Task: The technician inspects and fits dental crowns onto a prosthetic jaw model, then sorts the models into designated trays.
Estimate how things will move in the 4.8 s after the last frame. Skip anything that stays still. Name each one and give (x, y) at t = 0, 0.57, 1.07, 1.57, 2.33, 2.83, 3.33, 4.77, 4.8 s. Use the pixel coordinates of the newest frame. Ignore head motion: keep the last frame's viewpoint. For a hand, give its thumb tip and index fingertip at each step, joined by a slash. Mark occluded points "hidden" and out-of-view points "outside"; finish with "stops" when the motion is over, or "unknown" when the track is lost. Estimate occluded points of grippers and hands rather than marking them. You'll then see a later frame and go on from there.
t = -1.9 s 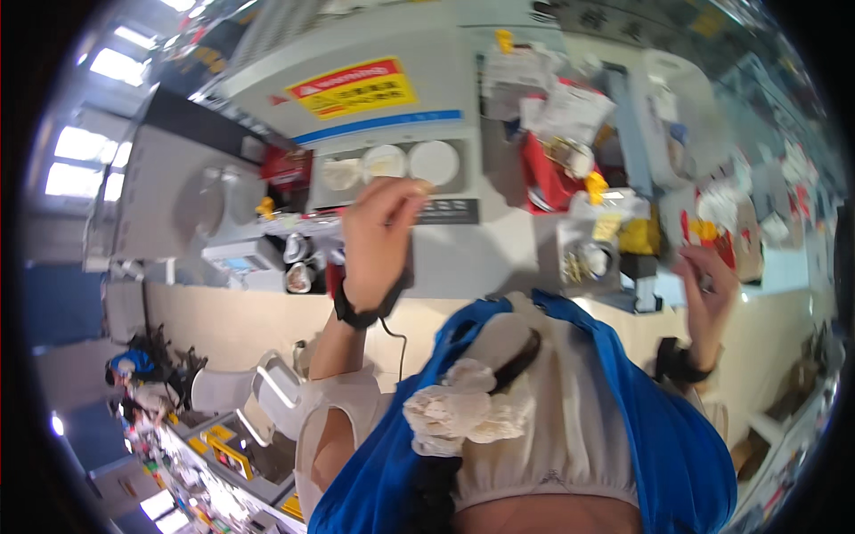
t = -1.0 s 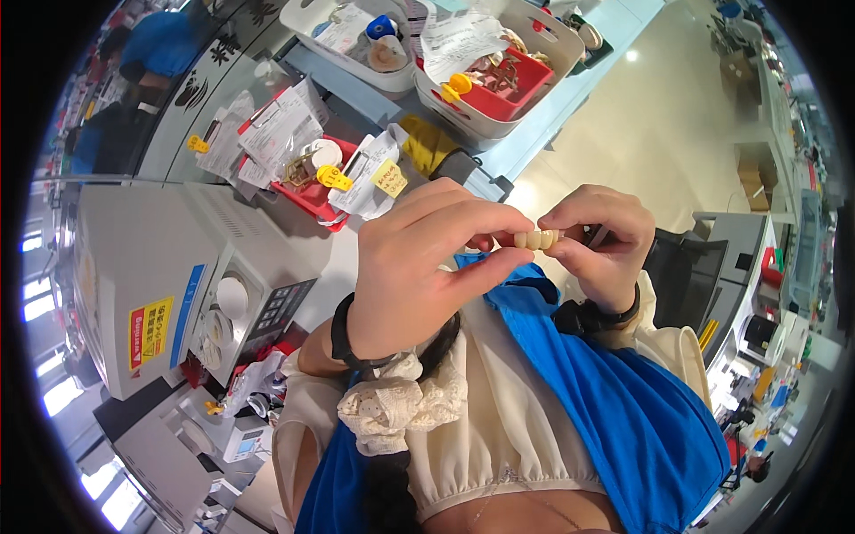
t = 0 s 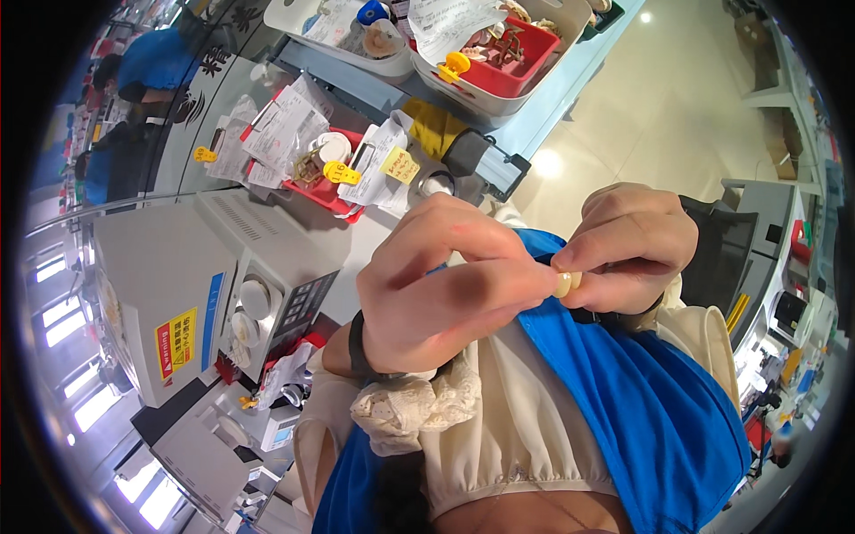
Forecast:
ivory dental bridge: (566, 283) (558, 303) (552, 319) (560, 301) (548, 290) (518, 269) (515, 252) (503, 220) (497, 213)
left hand: (528, 295)/(540, 284) (532, 314)/(539, 310) (529, 331)/(526, 330) (524, 306)/(544, 299) (516, 297)/(526, 284) (508, 261)/(503, 246) (509, 267)/(507, 232) (485, 204)/(496, 200) (478, 183)/(491, 182)
right hand: (554, 294)/(555, 261) (549, 314)/(551, 276) (557, 321)/(555, 289) (557, 311)/(554, 276) (551, 297)/(549, 264) (527, 273)/(526, 243) (532, 259)/(529, 229) (524, 226)/(516, 202) (527, 210)/(519, 187)

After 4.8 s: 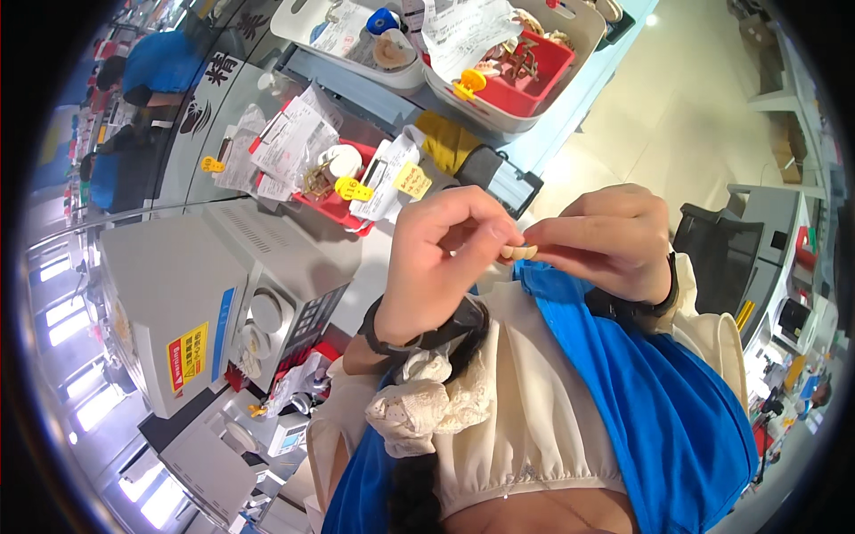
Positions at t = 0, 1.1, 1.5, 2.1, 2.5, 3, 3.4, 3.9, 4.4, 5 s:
red tray with papers and blue note: (509, 67) (499, 63) (504, 61) outside outside (603, 1) outside outside outside outside
left hand: (501, 223)/(513, 221) (504, 102)/(486, 115) (502, 97)/(492, 109) (471, 106)/(423, 95) (473, 138)/(432, 110) (468, 140)/(432, 109) (467, 136)/(433, 115) (475, 132)/(430, 116) (465, 138)/(418, 123) (465, 349)/(437, 341)
right hand: (547, 248)/(541, 227) (553, 20)/(552, 24) (549, 45)/(551, 42) outside outside (643, 10)/(644, 13) outside outside outside (567, 125)/(578, 129)

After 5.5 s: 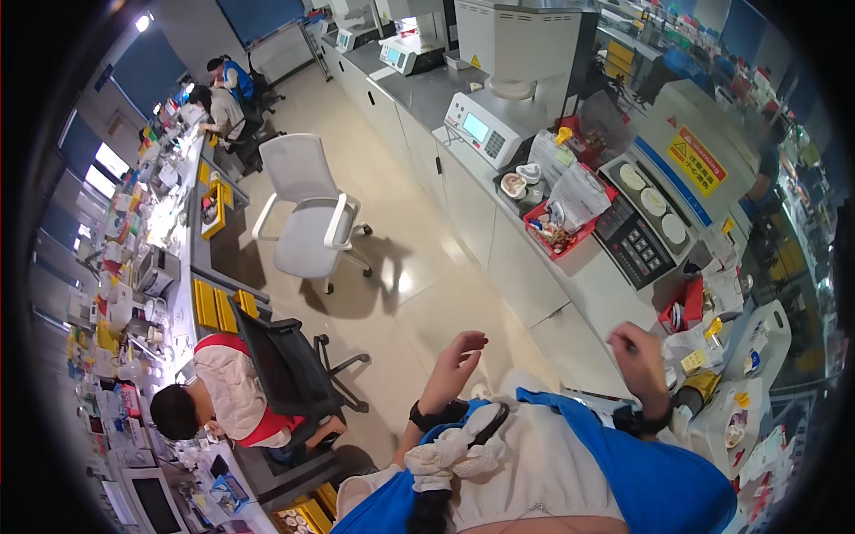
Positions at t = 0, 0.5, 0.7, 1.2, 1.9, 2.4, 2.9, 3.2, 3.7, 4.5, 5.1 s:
left hand: (479, 352)/(484, 336) (461, 268)/(468, 249) (438, 230)/(446, 216) (378, 160)/(389, 162) (358, 147)/(371, 147) (379, 177)/(386, 183) (445, 196)/(452, 201) (499, 208)/(506, 212) (569, 234)/(574, 240) (582, 241)/(589, 245) (585, 240)/(590, 243)
right hand: (618, 340)/(616, 341) (481, 238)/(469, 230) (450, 198)/(439, 192) (386, 142)/(385, 142) (357, 124)/(359, 124) (378, 151)/(381, 150) (605, 245)/(611, 239) (658, 259)/(674, 245) (658, 231)/(667, 212) (659, 234)/(664, 213) (657, 217)/(660, 203)

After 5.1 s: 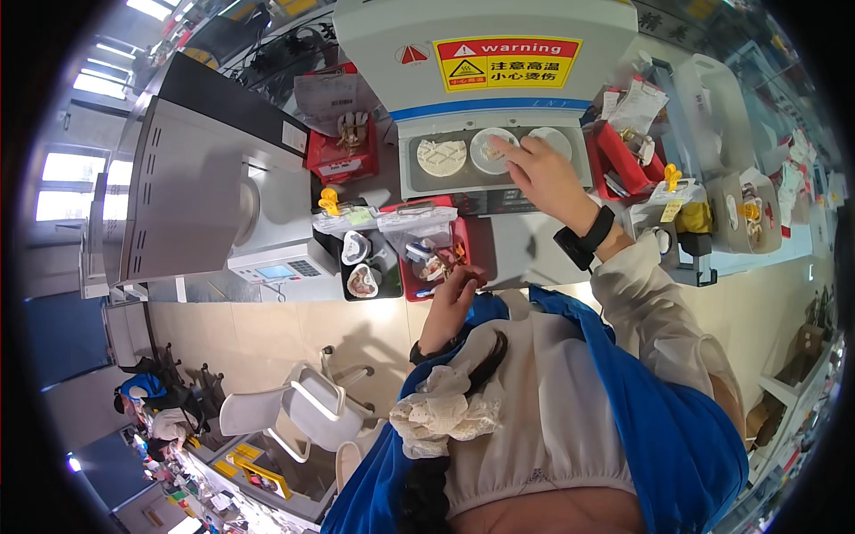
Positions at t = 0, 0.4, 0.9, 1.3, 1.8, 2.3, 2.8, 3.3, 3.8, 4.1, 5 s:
left hand: (475, 283)/(482, 274) (475, 282)/(482, 272) (473, 281)/(480, 271) (472, 282)/(475, 270) (490, 285)/(496, 272) (554, 277)/(561, 271) (666, 281)/(668, 279) (668, 263)/(670, 257) (725, 238)/(724, 238) (729, 237)/(725, 239) (776, 247)/(773, 242)
right hand: (512, 167)/(498, 147) (501, 157)/(496, 147) (502, 156)/(499, 149) (569, 190)/(587, 202) (636, 248)/(652, 260) (680, 275)/(681, 281) (786, 258)/(784, 255) (761, 251)/(758, 250) (781, 228)/(783, 225) (774, 228)/(769, 209) (796, 234)/(791, 213)

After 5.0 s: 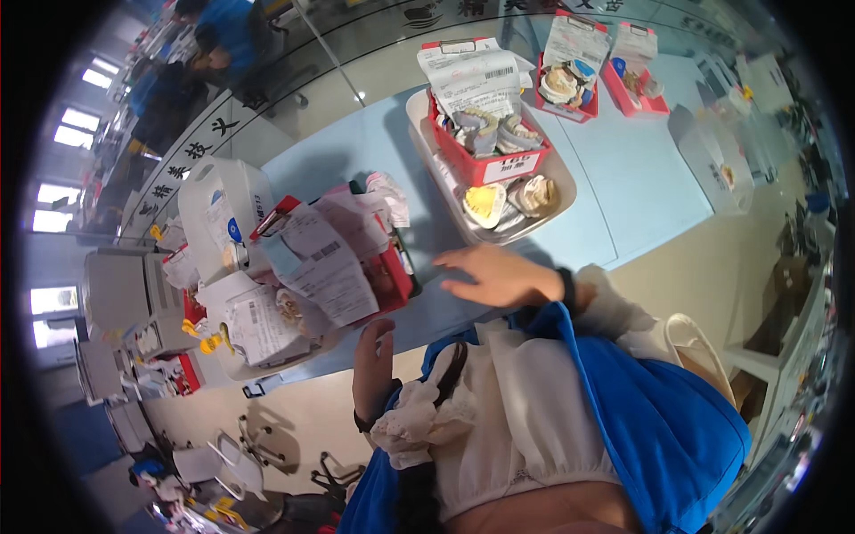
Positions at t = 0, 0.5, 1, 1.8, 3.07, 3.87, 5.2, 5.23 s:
red tray with grey dental models: (486, 131) (499, 132) (487, 127) (623, 138) (639, 174) stops
yellow dental model: (482, 203) (482, 203) (482, 203) (482, 203) (485, 229) (463, 190) (473, 180) (473, 180)
white plastic basket with green marks: (497, 180) (497, 180) (497, 180) (497, 180) (497, 180) (486, 166) (494, 156) (494, 156)
left hand: (387, 336)/(389, 324) (473, 300)/(473, 288) (456, 339)/(453, 328) (469, 304)/(468, 289) (495, 256)/(464, 199) (460, 215)/(449, 161) (535, 239)/(542, 186) (535, 239)/(536, 185)
right hand: (451, 289)/(436, 247) (528, 158)/(510, 177) (514, 146)/(497, 162) (645, 172)/(626, 183) (606, 230)/(600, 246) (565, 203)/(559, 186) (554, 230)/(539, 178) (553, 229)/(538, 178)

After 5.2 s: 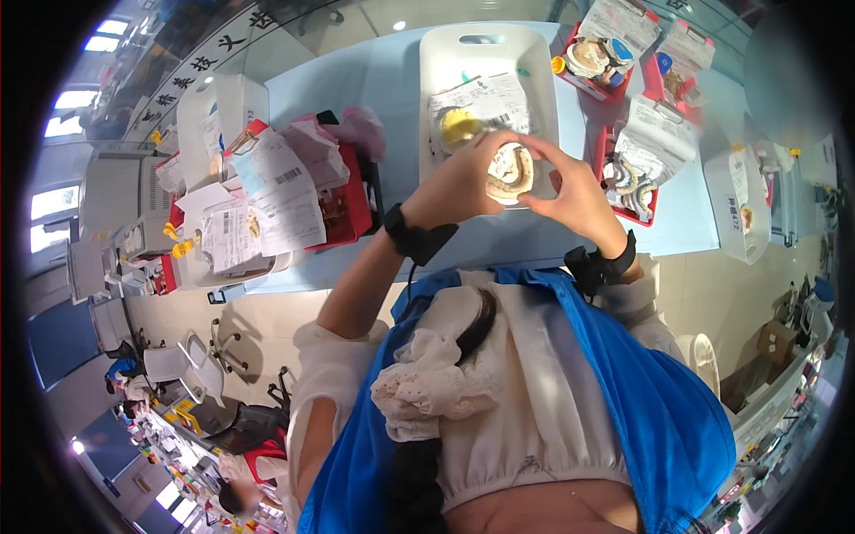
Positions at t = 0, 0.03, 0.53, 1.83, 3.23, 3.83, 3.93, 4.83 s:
left hand: (506, 205)/(527, 152) (506, 205)/(521, 149) (503, 202)/(497, 129) (504, 205)/(511, 124) (510, 203)/(507, 125) (507, 210)/(510, 130) (507, 209)/(510, 129) (505, 198)/(501, 116)
right hand: (528, 202)/(527, 142) (527, 200)/(526, 142) (517, 188)/(524, 136) (530, 175)/(525, 164) (540, 170)/(518, 156) (549, 171)/(520, 153) (571, 159)/(542, 132) (572, 280)/(571, 271)

